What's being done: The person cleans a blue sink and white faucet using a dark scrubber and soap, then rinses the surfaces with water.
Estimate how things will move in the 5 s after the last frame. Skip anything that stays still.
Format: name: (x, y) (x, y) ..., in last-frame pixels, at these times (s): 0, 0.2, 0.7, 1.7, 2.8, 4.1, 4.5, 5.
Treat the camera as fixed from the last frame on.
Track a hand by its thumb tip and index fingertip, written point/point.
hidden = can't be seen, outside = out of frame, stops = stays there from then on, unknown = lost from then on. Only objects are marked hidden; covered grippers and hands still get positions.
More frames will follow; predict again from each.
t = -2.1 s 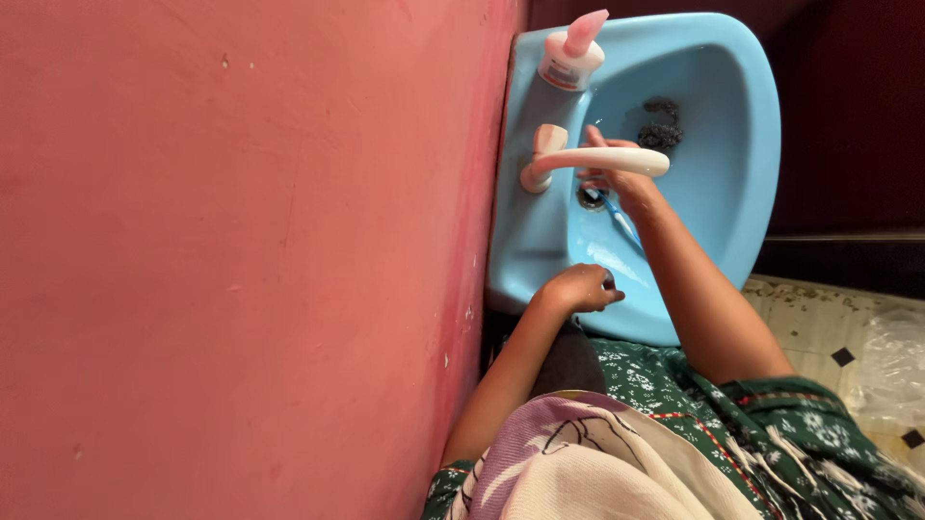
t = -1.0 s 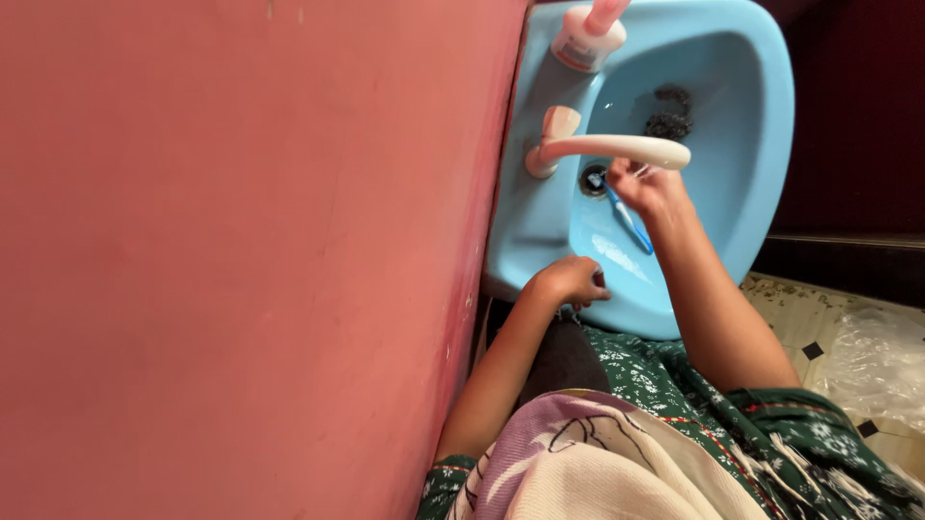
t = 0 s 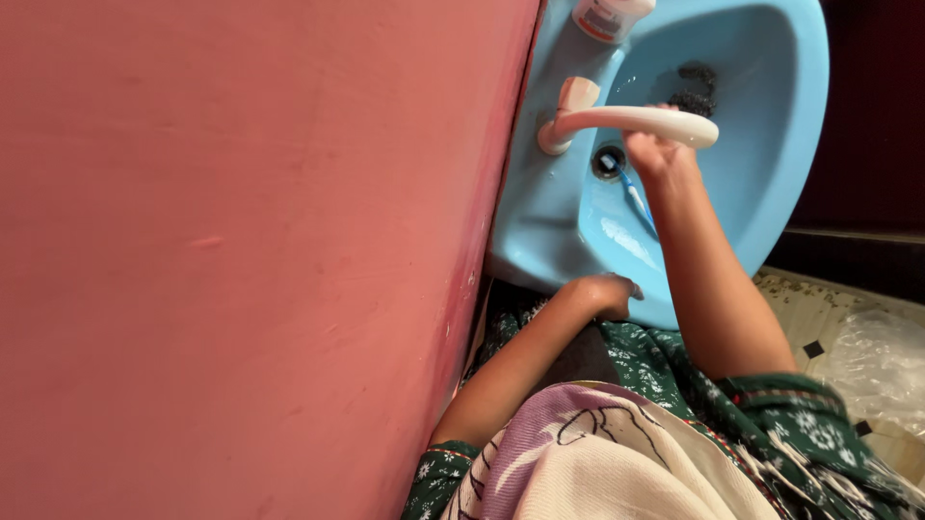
left hand: (615, 309)/(640, 297) (609, 303)/(638, 292) (613, 308)/(638, 300) (618, 307)/(637, 298) (640, 293)/(645, 270) (679, 82)/(652, 100) stops
right hand: (674, 102)/(669, 96) (629, 62)/(603, 52) (681, 118)/(679, 119) (628, 98)/(582, 94) (675, 99)/(660, 113) (568, 304)/(549, 258) (640, 117)/(635, 102) (631, 99)/(628, 115)

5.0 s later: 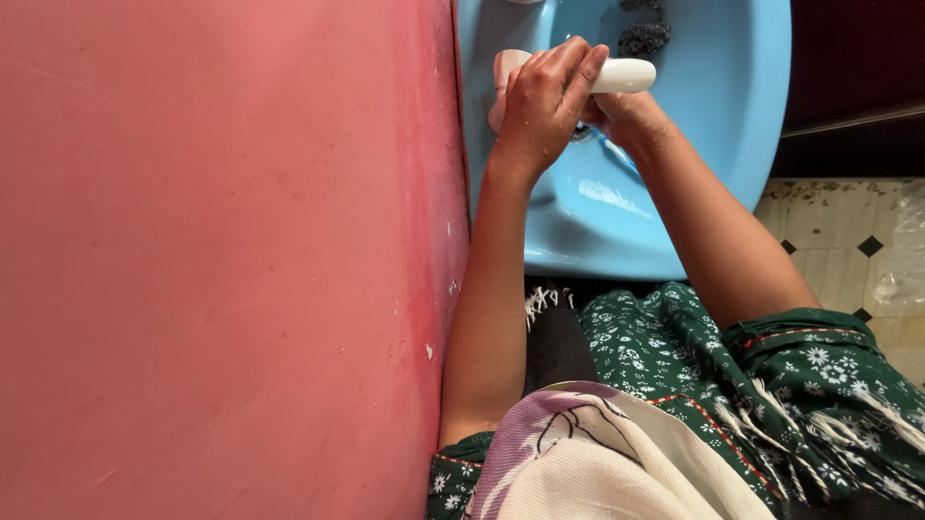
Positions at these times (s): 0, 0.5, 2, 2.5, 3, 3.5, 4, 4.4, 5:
left hand: (602, 52)/(584, 77) (592, 61)/(586, 73) (597, 61)/(575, 86) (593, 62)/(576, 88) (598, 58)/(576, 87) (594, 61)/(565, 95) (601, 68)/(576, 99) (600, 72)/(593, 84) (596, 69)/(576, 94)
right hand: (579, 63)/(582, 79) (584, 54)/(567, 41) (589, 142)/(579, 151) (607, 58)/(591, 67) (497, 248)/(497, 237) (676, 298)/(647, 299) (625, 107)/(612, 96) (577, 83)/(570, 96) (594, 63)/(582, 84)

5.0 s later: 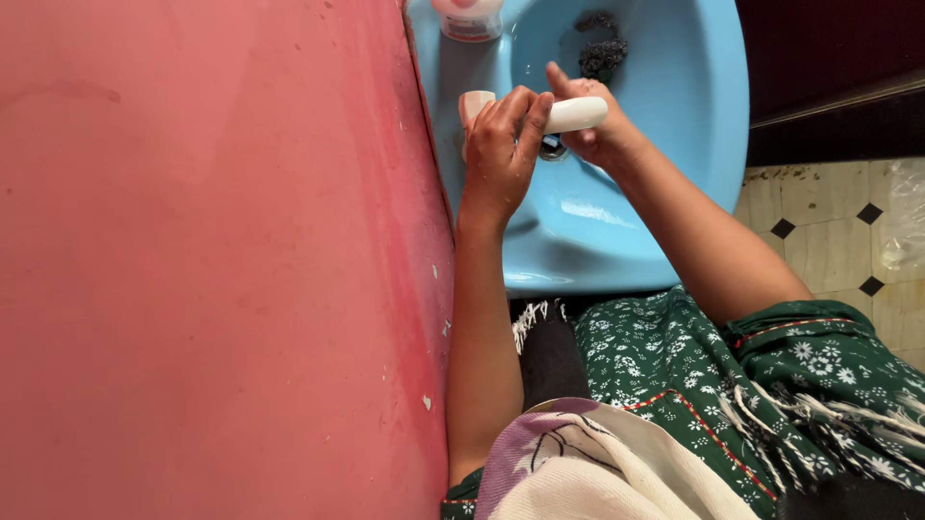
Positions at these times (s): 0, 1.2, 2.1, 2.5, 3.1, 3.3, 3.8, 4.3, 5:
white soap bottle with pink pump: (468, 16) (468, 16) (468, 16) (468, 16) (579, 147) (563, 223) (579, 214) (567, 203) (564, 149)
left hand: (547, 97)/(535, 120) (546, 100)/(533, 129) (549, 105)/(544, 115) (560, 103)/(554, 124) (549, 101)/(539, 121) (548, 99)/(536, 121) (549, 97)/(538, 123) (543, 96)/(530, 123) (529, 169)/(522, 156)
right hand: (556, 74)/(548, 96) (553, 104)/(536, 100) (535, 124)/(524, 108) (500, 37)/outside (600, 164)/(600, 133) (584, 229)/(570, 199) (546, 223)/(533, 199) (579, 219)/(554, 192) (565, 165)/(558, 146)

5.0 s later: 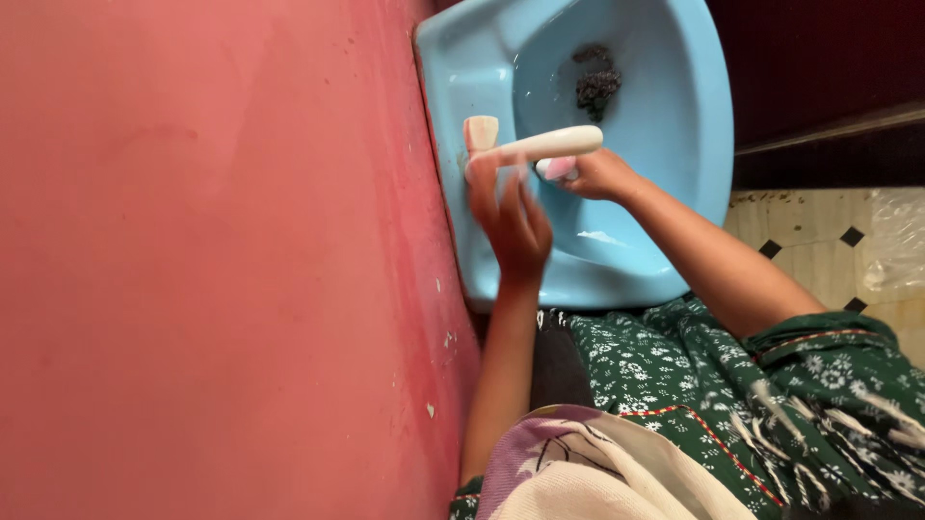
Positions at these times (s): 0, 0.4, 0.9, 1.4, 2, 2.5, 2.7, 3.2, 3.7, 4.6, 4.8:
white soap bottle with pink pump: (558, 169) (558, 164) (559, 157) (575, 171) (567, 146) (552, 155) (552, 154) (563, 176) (544, 156) (548, 157) (558, 149)
left hand: (522, 188)/(516, 175) (556, 183)/(539, 147) (558, 145)/(552, 149) (570, 149)/(563, 149) (573, 160)/(561, 125) (552, 160)/(537, 136) (537, 155)/(521, 133) (611, 202)/(554, 137) (581, 175)/(548, 143) (550, 165)/(539, 131) (563, 177)/(547, 131)
right hand: (560, 184)/(553, 166) (560, 181)/(551, 156) (552, 155)/(542, 142) (562, 146)/(568, 134) (580, 143)/(562, 129) (589, 181)/(567, 136) (586, 157)/(573, 137) (557, 138)/(551, 156) (569, 144)/(540, 130) (575, 178)/(562, 136) (566, 193)/(574, 126)

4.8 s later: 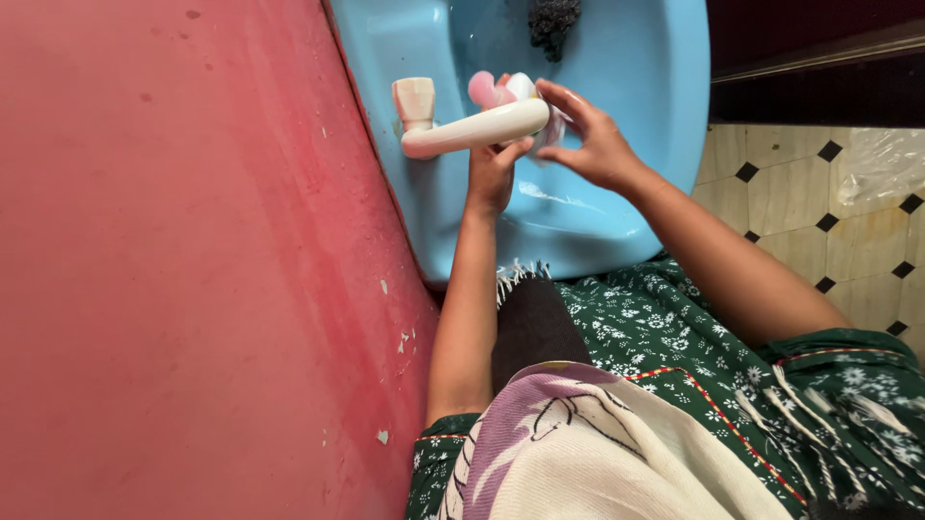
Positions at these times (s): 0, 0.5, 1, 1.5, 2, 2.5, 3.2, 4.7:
white soap bottle with pink pump: (525, 113) (561, 119) (532, 93) (560, 141) (568, 152) (565, 194) (471, 237) (471, 237)
left hand: (532, 144)/(512, 89) (506, 106)/(516, 91) (507, 114)/(503, 92) (510, 99)/(532, 83) (549, 168)/(549, 124) (481, 170)/(478, 138) (422, 30)/(421, 82) (422, 28)/(439, 71)
right hand: (536, 163)/(542, 84) (539, 153)/(555, 109) (526, 121)/(536, 81) (556, 167)/(569, 129) (572, 177)/(572, 140) (573, 206)/(563, 168) (521, 206)/(477, 195) (513, 56)/(508, 64)

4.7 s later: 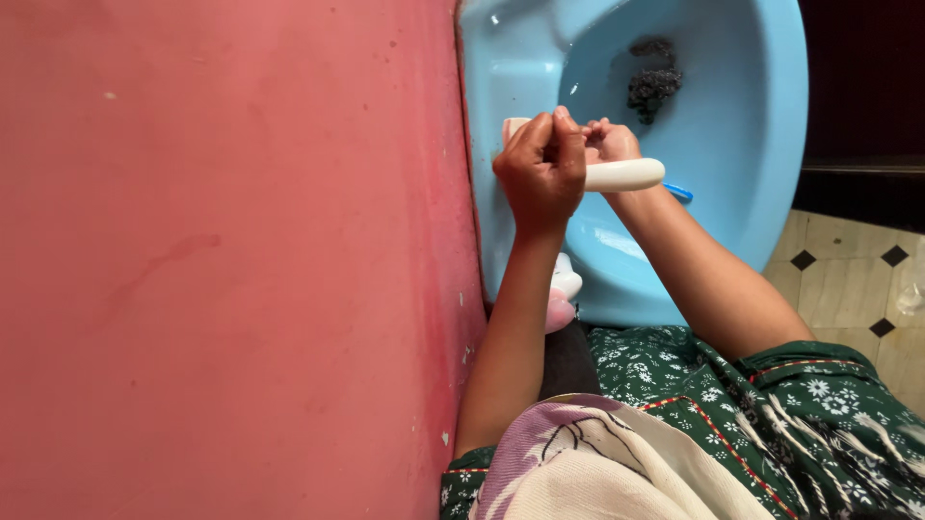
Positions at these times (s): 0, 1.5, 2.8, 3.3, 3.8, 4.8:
right hand: (598, 121)/(594, 128) (647, 36)/(701, 2) (588, 99)/(559, 96) (543, 197)/(537, 148) (613, 122)/(604, 138) (501, 77)/(495, 28)

